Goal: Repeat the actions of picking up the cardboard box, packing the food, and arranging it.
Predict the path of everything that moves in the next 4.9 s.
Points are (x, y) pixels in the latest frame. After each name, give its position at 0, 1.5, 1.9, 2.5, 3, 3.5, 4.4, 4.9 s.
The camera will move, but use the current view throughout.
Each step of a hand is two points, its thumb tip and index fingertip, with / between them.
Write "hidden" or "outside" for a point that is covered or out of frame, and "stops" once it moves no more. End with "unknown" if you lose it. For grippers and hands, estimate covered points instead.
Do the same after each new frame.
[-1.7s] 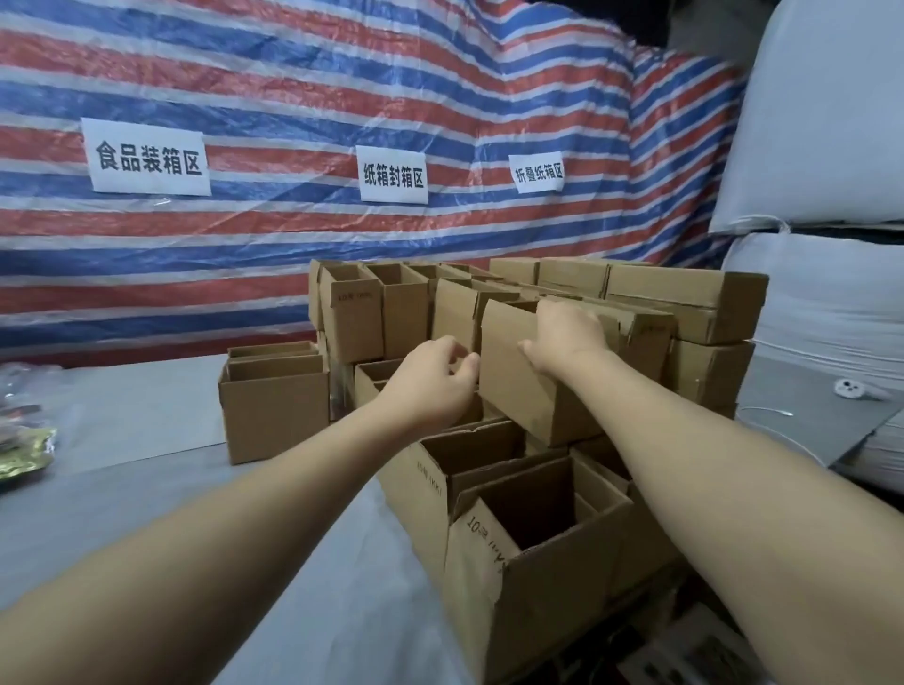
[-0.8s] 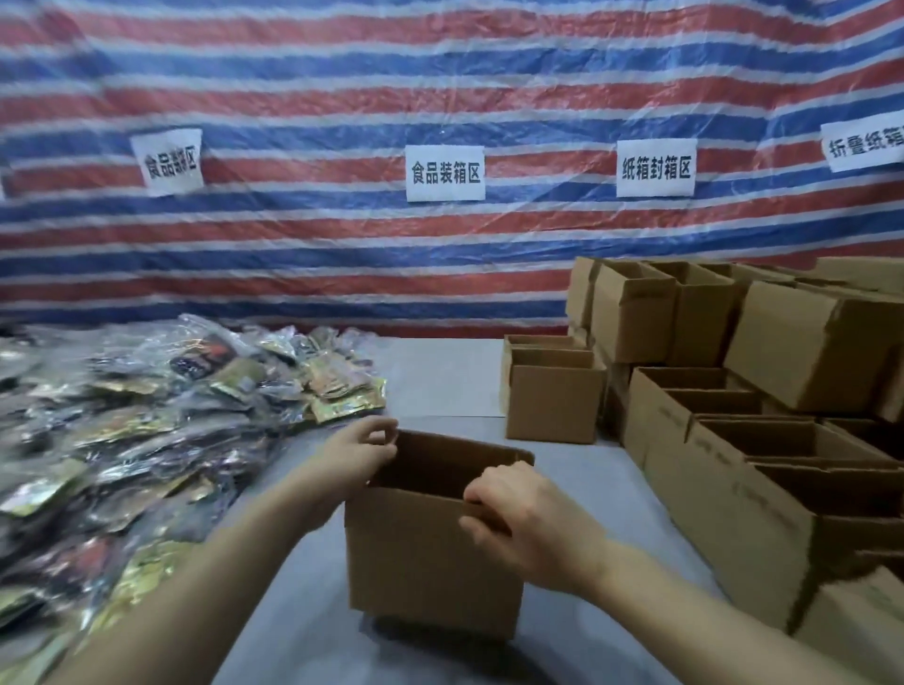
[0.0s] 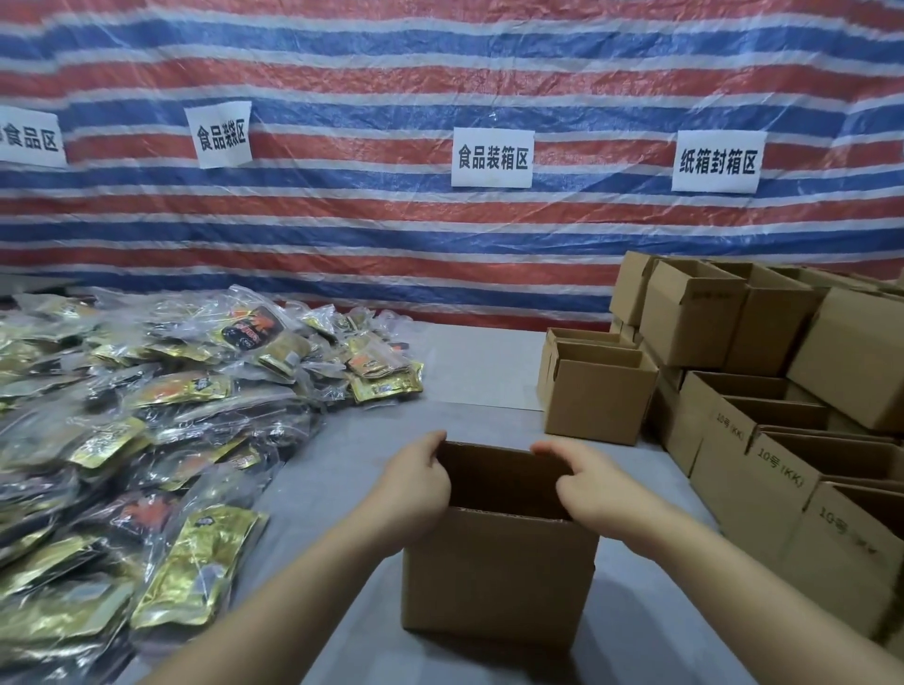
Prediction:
open brown cardboard box: (500, 548) (496, 522) (497, 524) (502, 523) (502, 523) (501, 532) (513, 553) (526, 554)
clear bag of snack packets: (226, 421) (248, 406) (276, 338) (434, 309) (528, 306) (503, 426) (481, 483) (490, 499)
left hand: (423, 455)/(438, 423) (259, 385)/(249, 403) (250, 283)/(247, 302) (423, 192)/(432, 221) (472, 268)/(477, 291) (440, 468)/(466, 438) (456, 466)/(472, 457) (457, 462)/(473, 430)
right hand: (563, 481)/(525, 445) (494, 456)/(501, 442) (494, 457)/(501, 439) (428, 390)/(501, 276) (497, 322)/(526, 273) (477, 432)/(469, 395) (491, 528)/(490, 513) (500, 532)/(493, 522)

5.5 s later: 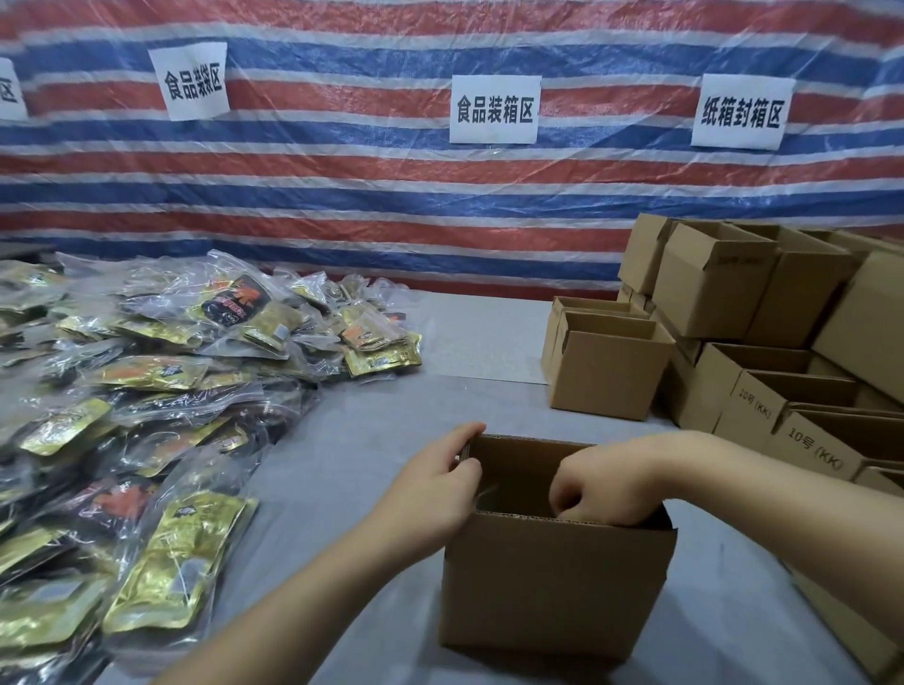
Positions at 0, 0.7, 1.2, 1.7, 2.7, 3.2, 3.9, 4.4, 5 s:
open brown cardboard box: (554, 554) (559, 535) (559, 535) (559, 535) (559, 535) (559, 535) (555, 558) (557, 559) (566, 565)
clear bag of yellow snack packets: hidden hidden hidden (269, 388) (450, 295) (547, 320) (588, 427) (529, 482) (498, 517)
left hand: (469, 454)/(486, 414) (286, 383)/(283, 365) (239, 364)/(237, 354) (302, 370)/(286, 377) (449, 237)/(462, 244) (523, 210)/(509, 261) (479, 461)/(507, 452) (476, 438)/(490, 447) (493, 449)/(501, 455)
right hand: (547, 522)/(565, 541) (508, 383)/(513, 395) (503, 407)/(524, 429) (493, 407)/(515, 436) (472, 276)/(469, 304) (541, 264)/(492, 277) (581, 430)/(541, 404) (540, 507)/(540, 494) (521, 552)/(504, 522)

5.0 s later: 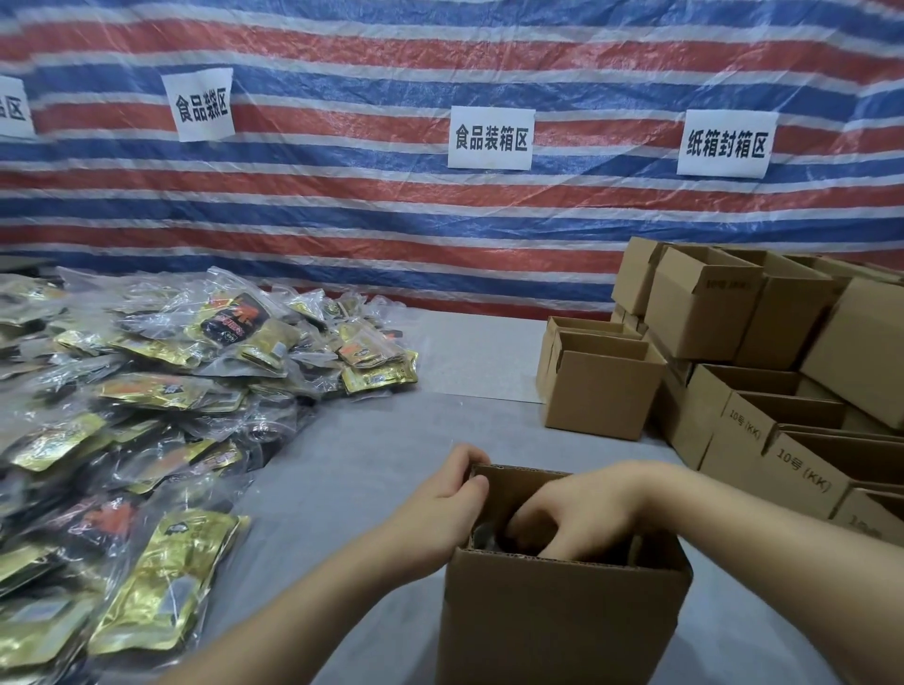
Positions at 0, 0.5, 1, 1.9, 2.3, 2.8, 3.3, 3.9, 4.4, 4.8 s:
open brown cardboard box: (559, 586) (562, 578) (607, 515) (609, 412) (607, 394) (616, 381) stops
open brown cardboard box: (859, 350) (859, 350) (859, 350) (859, 350) (859, 350) (859, 350) (859, 350) outside outside (544, 449)
left hand: (487, 468)/(495, 474) (480, 461)/(501, 466) (531, 415)/(546, 420) (582, 424)/(551, 378) (582, 405)/(555, 362) (586, 384)/(569, 373) (766, 367)/(773, 368) (873, 377)/(849, 366) (755, 252)/(752, 270) (442, 293)/(430, 296)
right hand: (514, 573)/(498, 542) (522, 495)/(551, 545) (620, 527)/(620, 487) (611, 415)/(658, 402) (609, 398)/(655, 387) (635, 386)/(646, 380) (814, 326)/(818, 341) outside (850, 236)/(855, 186) (596, 434)/(575, 384)

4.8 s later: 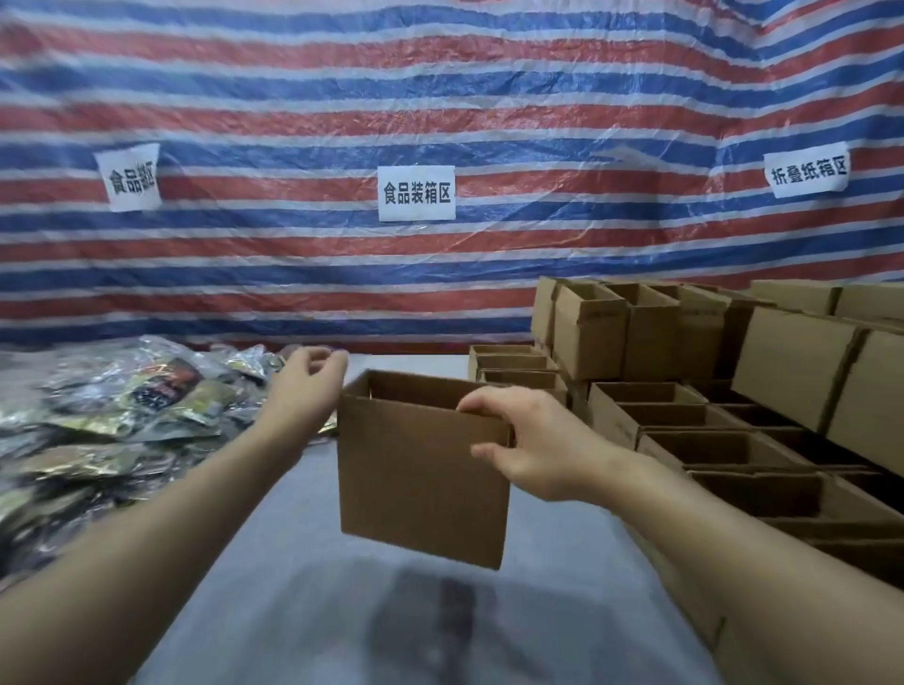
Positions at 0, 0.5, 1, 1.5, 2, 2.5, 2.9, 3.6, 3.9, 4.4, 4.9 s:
open brown cardboard box: (427, 466) (430, 563) (450, 569) (452, 550) (452, 550) (452, 550) (452, 550) (452, 550) (452, 550) (468, 567) (487, 560)
clear bag of gold snack packets: (308, 395) (308, 395) (308, 395) (308, 395) (308, 389) (328, 384) (398, 346) (434, 378) (450, 441) (397, 537) hidden
left hand: (340, 346)/(335, 349) (330, 510)/(340, 457) (337, 457)/(329, 442) (314, 424)/(310, 421) (314, 415)/(306, 408) (310, 313)/(315, 308) (358, 273)/(365, 266) (395, 304)/(404, 307) (359, 464)/(371, 449) (348, 488)/(381, 471) (352, 497)/(385, 478)
right hand: (465, 448)/(445, 410) (438, 492)/(436, 486) (420, 485)/(435, 479) (396, 413)/(410, 428) (395, 421)/(405, 429) (346, 411)/(377, 370) (348, 363)/(365, 333) (397, 360)/(391, 361) (414, 443)/(412, 420) (417, 573)/(406, 569) (469, 526)/(454, 532)

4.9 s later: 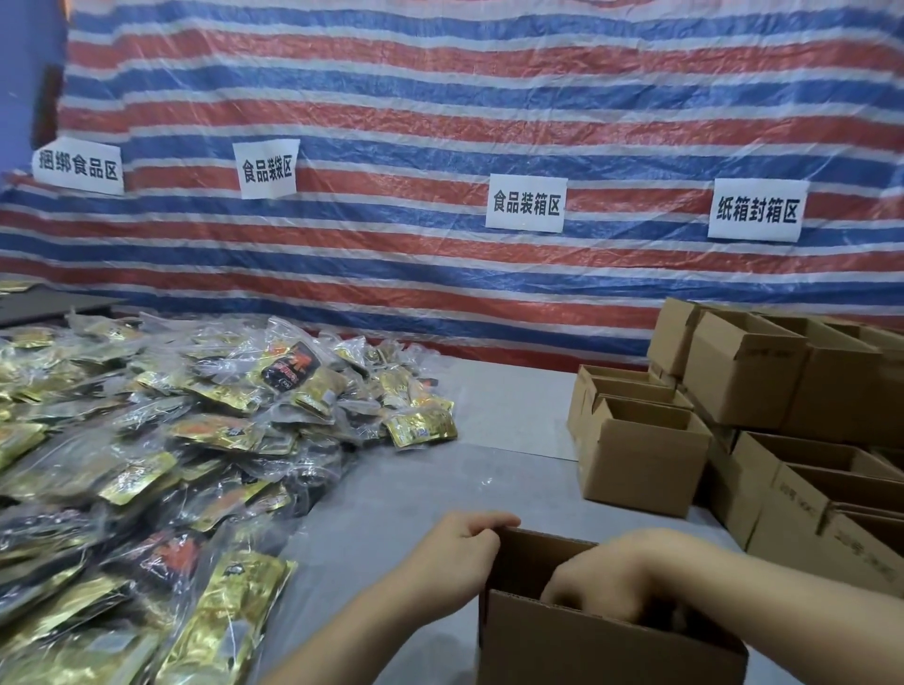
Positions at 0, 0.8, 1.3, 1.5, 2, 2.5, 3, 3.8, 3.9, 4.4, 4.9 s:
open brown cardboard box: (605, 621) (584, 627) (586, 624) (591, 603) stops
bagged gold snack packet: (420, 424) (420, 424) (420, 424) (420, 424) (440, 419) (436, 411) (557, 330) (674, 372) (652, 349) (546, 460) (532, 449)
bagged gold and orange snack packet: hidden hidden hidden hidden hidden (422, 455) (549, 426) (670, 435) (642, 454) (628, 415) (598, 389)
left hand: (484, 529)/(518, 512) (489, 538)/(532, 531) (496, 538)/(530, 533) (468, 452)/(478, 465) (445, 439)/(430, 401) (447, 424)/(428, 423) (541, 355)/(540, 359) (668, 377)/(662, 354) (626, 346)/(644, 384) (566, 432)/(570, 453) (539, 408)/(560, 436)

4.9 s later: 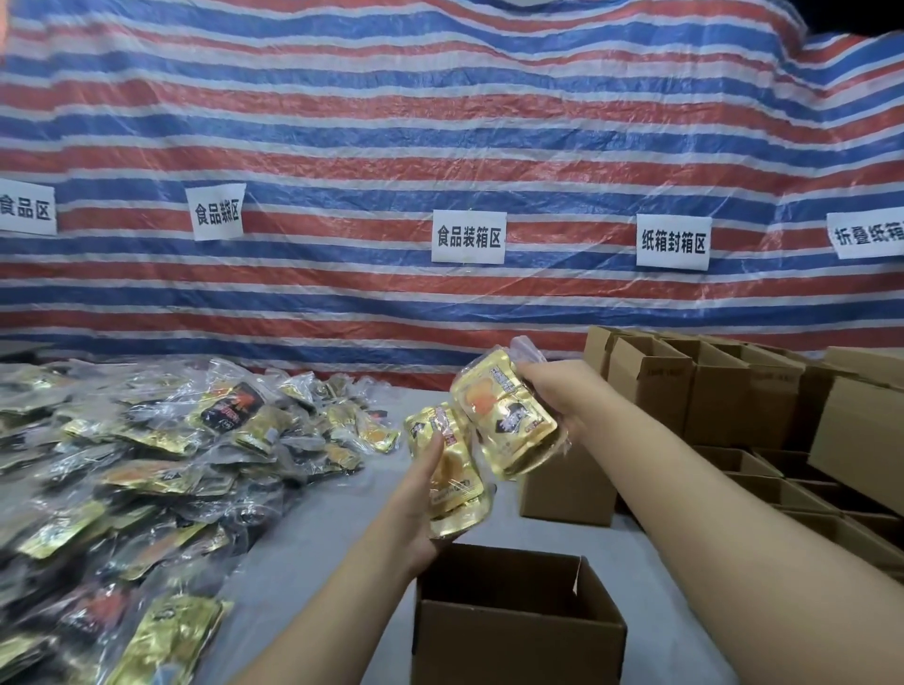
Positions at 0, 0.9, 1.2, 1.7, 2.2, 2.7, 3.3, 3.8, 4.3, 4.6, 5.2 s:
open brown cardboard box: (517, 621) (517, 621) (517, 621) (518, 654) outside (521, 679) (518, 666) (581, 632) (591, 525) (587, 493) (582, 483)
bagged gold snack packet: (448, 469) (474, 462) (501, 456) (456, 583) (441, 625) hidden hidden hidden hidden hidden hidden
bagged gold and orange snack packet: (506, 412) (500, 461) (539, 458) (492, 591) hidden hidden hidden hidden hidden hidden hidden
left hand: (451, 433)/(475, 456) (466, 392)/(506, 430) (450, 434)/(466, 465) (434, 547)/(447, 564) (430, 556)/(447, 574) (429, 560)/(447, 576) (432, 556)/(433, 539) (493, 543)/(483, 524) (531, 468)/(536, 483) (535, 449)/(537, 460) (526, 428)/(511, 449)
right hand: (508, 368)/(522, 387) (493, 385)/(470, 438) (513, 426)/(500, 433) (486, 614)/(486, 610) (478, 675)/outside (491, 679)/(479, 674) (485, 583)/(510, 607) (599, 597)/(679, 525) (596, 521)/(643, 515) (592, 488)/(631, 478) (602, 485)/(630, 503)

